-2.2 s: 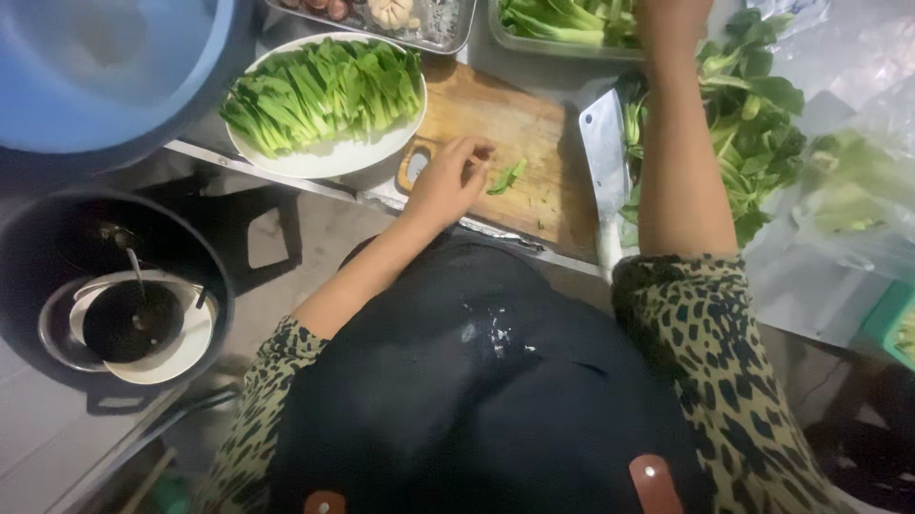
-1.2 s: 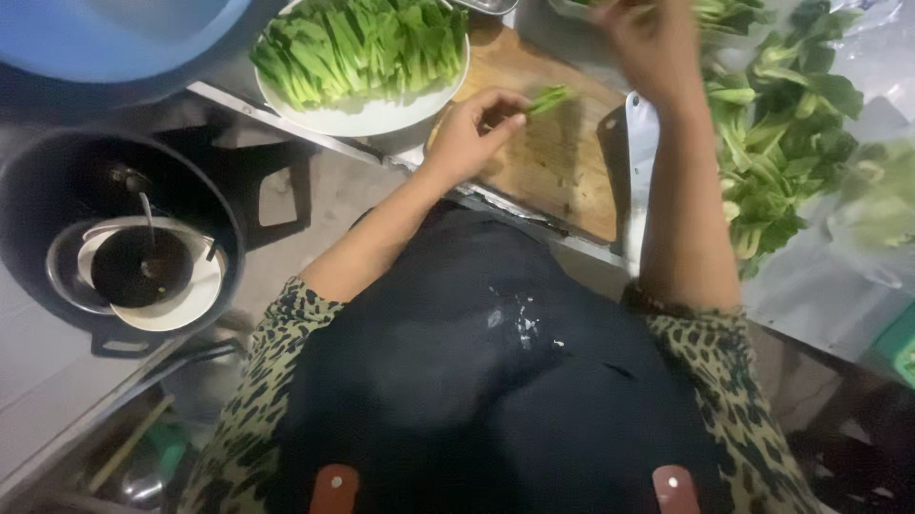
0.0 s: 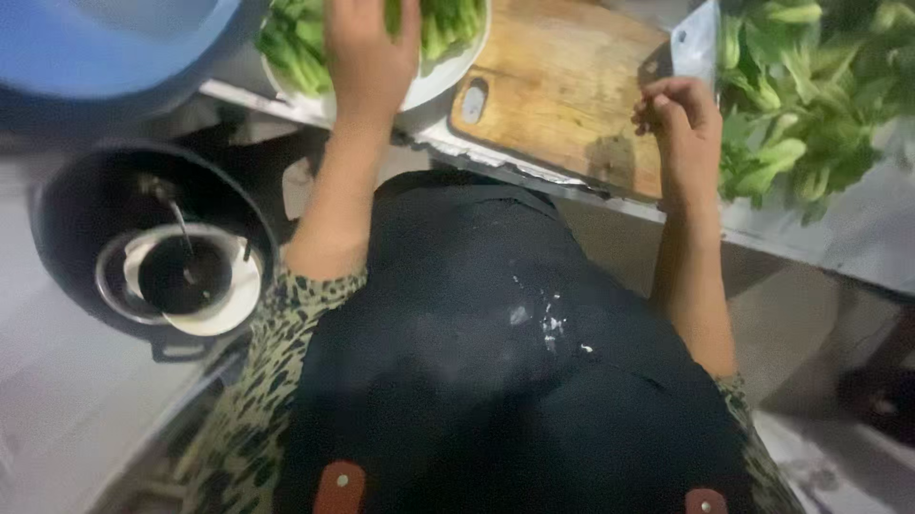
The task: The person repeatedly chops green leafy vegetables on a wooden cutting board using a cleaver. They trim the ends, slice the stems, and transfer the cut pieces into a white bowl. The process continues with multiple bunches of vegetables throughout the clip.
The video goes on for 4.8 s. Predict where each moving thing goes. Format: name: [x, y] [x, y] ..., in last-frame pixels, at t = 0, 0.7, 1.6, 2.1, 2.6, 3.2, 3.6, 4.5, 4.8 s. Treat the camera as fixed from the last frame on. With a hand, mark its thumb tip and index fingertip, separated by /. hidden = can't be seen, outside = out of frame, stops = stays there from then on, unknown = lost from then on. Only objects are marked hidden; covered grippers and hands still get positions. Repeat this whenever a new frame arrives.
steel cleaver with white handle: [695, 50] [695, 50] [695, 50] [695, 50] [695, 50] [695, 50] [695, 50] [695, 50] [748, 88]
bunch of baby bok choy: hidden hidden hidden hidden hidden hidden hidden [872, 58] [636, 71]
left hand: outside [574, 149]/[581, 134] [721, 201]/[738, 190] outside unknown
right hand: [656, 100]/[653, 91] [599, 159]/[614, 149] [725, 187]/[719, 181] outside [826, 207]/[829, 196] [744, 71]/[815, 4] [763, 35]/outside [890, 68]/[887, 21] [718, 147]/[742, 116]

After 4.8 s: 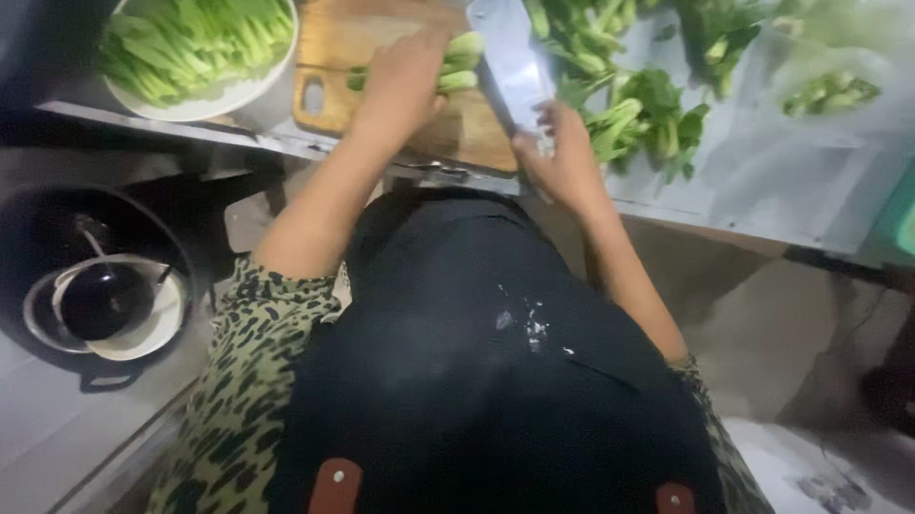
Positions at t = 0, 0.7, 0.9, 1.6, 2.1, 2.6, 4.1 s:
steel cleaver with white handle: [518, 71] [460, 113] [462, 118] [434, 110] [437, 102] [431, 83] [608, 172]
bunch of baby bok choy: [426, 69] [378, 104] [380, 108] [374, 95] [374, 91] [380, 94] [366, 112]
left hand: [446, 97]/[450, 36] [423, 90]/[427, 69] [415, 83]/[422, 57] [428, 124]/[423, 76] [426, 128]/[422, 75] [422, 129]/[421, 93] [519, 115]/[530, 50]
right hand: [523, 135]/[542, 100] [477, 167]/[493, 146] [477, 171]/[495, 153] [449, 165]/[470, 143] [449, 169]/[470, 140] [445, 160]/[457, 142] [578, 204]/[592, 193]

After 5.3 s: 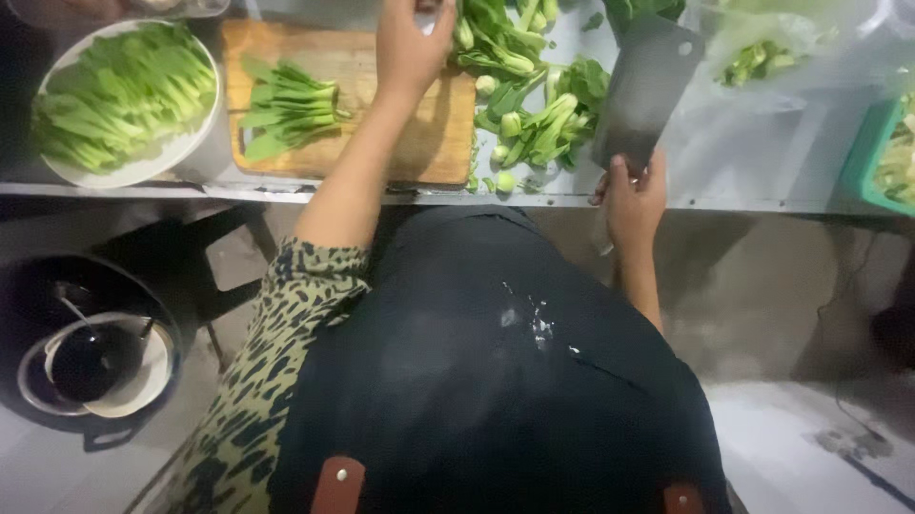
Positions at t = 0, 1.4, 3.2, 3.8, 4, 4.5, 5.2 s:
steel cleaver with white handle: [643, 100] [618, 224] [691, 133] stops
bunch of baby bok choy: hidden hidden hidden [545, 106] [504, 126] [475, 112] [435, 108]
left hand: [452, 4]/outside [585, 160]/[592, 152] unknown
right hand: [616, 160]/[625, 149] [572, 251]/[585, 251] [623, 137]/[643, 125] [570, 108]/[582, 90] [554, 82]/[560, 72] [557, 97]/[566, 72] [663, 149]/[698, 132]

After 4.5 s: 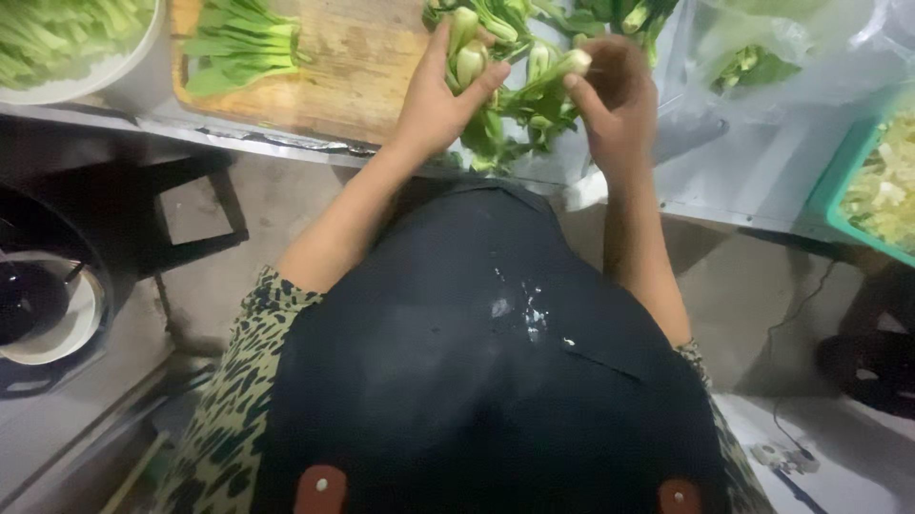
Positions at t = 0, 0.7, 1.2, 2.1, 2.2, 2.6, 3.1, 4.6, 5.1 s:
steel cleaver with white handle: [672, 143] [672, 143] [706, 162] [602, 138] [598, 134] [601, 123] [494, 77] [476, 82] [473, 64]
bunch of baby bok choy: [475, 83] [430, 72] [414, 81] [434, 94] [433, 96] [424, 96] [435, 86] [437, 108] [431, 105]
left hand: [503, 74]/[483, 40] [448, 101]/[458, 53] [452, 105]/[460, 79] [486, 168]/[476, 131] [488, 181]/[473, 151] [494, 144]/[491, 101] [459, 117]/[450, 85] [472, 128]/[472, 89] [473, 129]/[476, 94]
right hand: [565, 81]/[578, 56] [650, 156]/[686, 145] [675, 193]/[700, 191] [573, 191]/[580, 186] [570, 188]/[577, 183] [569, 184]/[582, 173] [514, 138]/[529, 121] [503, 157]/[518, 128] [489, 142]/[509, 115]

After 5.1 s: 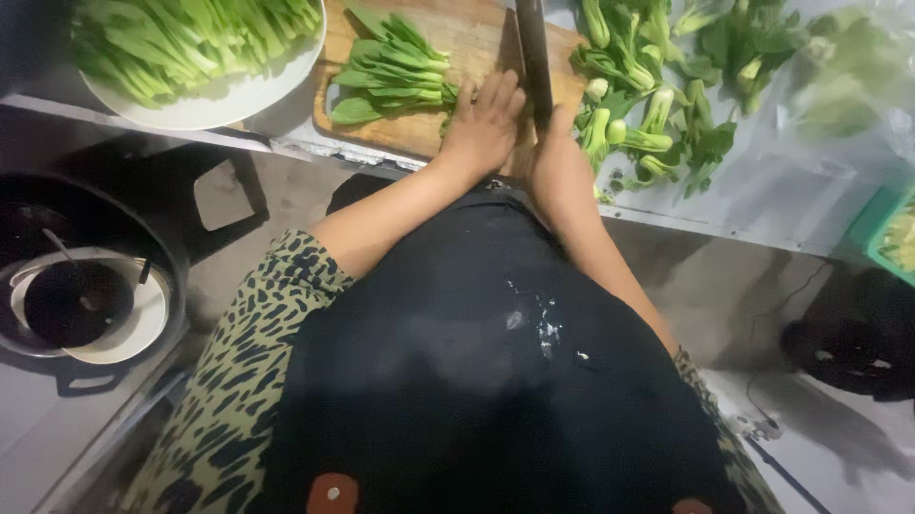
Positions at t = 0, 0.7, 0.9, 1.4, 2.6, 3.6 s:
steel cleaver with white handle: [535, 64] [548, 47] [554, 60] [510, 91] [712, 251] [727, 200]
bunch of baby bok choy: [483, 103] [424, 75] outside hidden [314, 49] [314, 49]
pale bok choy stem ends: hidden hidden [506, 70] hidden [632, 202] hidden
left hand: [511, 126]/[516, 91] [450, 90]/[471, 46] [406, 24]/outside [422, 54]/outside [645, 176]/[649, 188] [587, 129]/[584, 114]
right hand: [535, 142]/[557, 115] [538, 120]/[558, 88] [536, 131]/[556, 107] [507, 162]/[522, 143] [650, 264]/[669, 264] [674, 239]/[686, 229]

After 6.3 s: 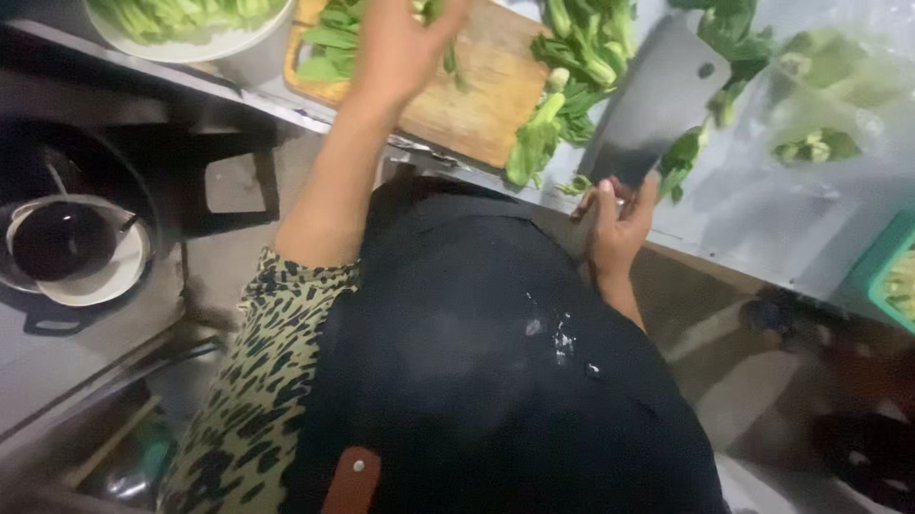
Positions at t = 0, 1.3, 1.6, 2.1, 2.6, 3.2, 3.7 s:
steel cleaver with white handle: [655, 107] [475, 96] [514, 100] [515, 109] [525, 103] [560, 125] [563, 133]
small bunch of baby bok choy: [436, 26] [450, 102] [451, 106] [458, 105] [455, 111] [460, 116] [458, 107]
left hand: [471, 27]/[449, 4] [461, 134]/[466, 111] [445, 123]/[449, 65] [475, 132]/[480, 90] [437, 104]/[462, 69] [448, 107]/[451, 94] [457, 123]/[460, 79]
right hand: [608, 181]/[631, 164] [483, 156]/[496, 134] [508, 130]/[525, 111] [513, 149]/[529, 127] [525, 129]/[542, 110] [543, 163]/[550, 157] [544, 172]/[551, 161]

